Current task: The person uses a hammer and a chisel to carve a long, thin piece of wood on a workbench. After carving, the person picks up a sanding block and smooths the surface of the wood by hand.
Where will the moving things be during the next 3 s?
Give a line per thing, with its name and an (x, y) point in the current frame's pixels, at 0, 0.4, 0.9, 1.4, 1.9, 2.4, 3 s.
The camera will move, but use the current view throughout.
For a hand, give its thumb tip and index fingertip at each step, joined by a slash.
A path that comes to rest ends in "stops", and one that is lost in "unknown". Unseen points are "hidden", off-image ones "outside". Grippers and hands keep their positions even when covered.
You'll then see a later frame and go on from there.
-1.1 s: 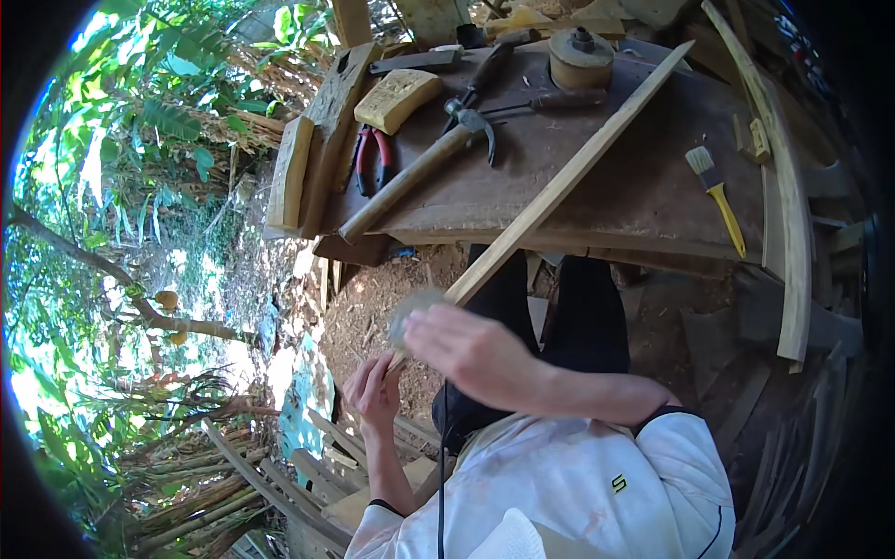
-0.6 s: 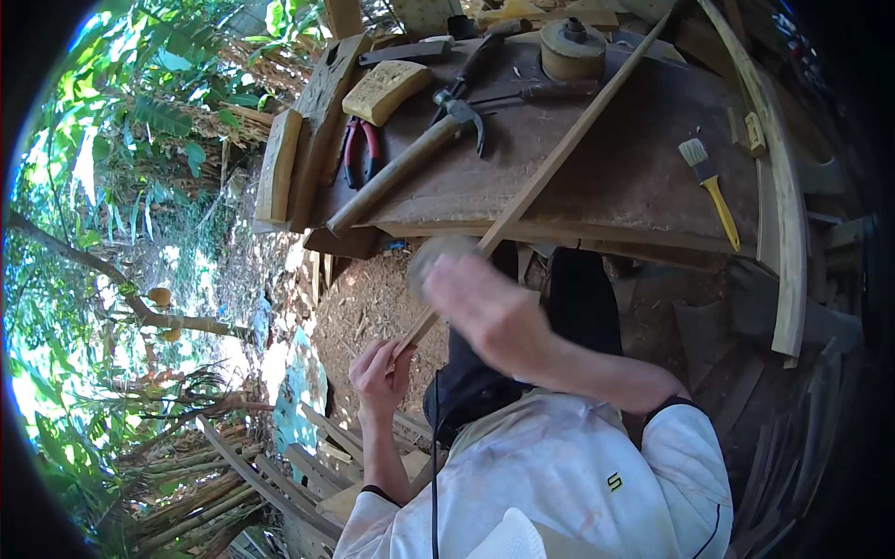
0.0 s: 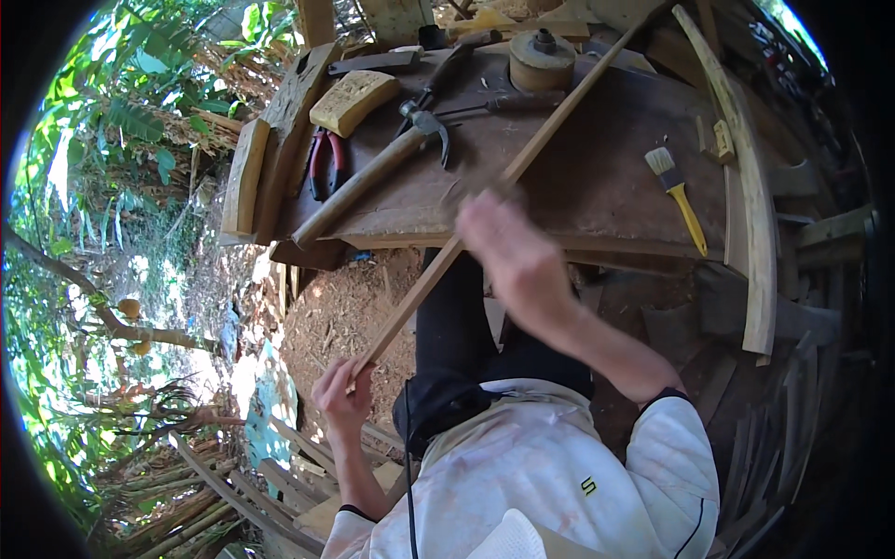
long thin wooden slat: (512, 173) (498, 191) (489, 214) (477, 217) (450, 225) (444, 229) (477, 242)
round sanding disc: (478, 200) (458, 233) (534, 126) (538, 107) (555, 112) (610, 95) (433, 279)
left hand: (363, 365)/(358, 357) (378, 370)/(370, 362) (380, 374)/(372, 367) (328, 395)/(324, 391) (258, 406)/(259, 401) (241, 406)/(241, 399) (286, 389)/(271, 378)
right hand: (480, 251)/(465, 225) (487, 242)/(467, 225) (531, 162)/(523, 147) (556, 124)/(547, 109) (581, 115)/(569, 101) (599, 113)/(594, 100) (455, 299)/(437, 280)

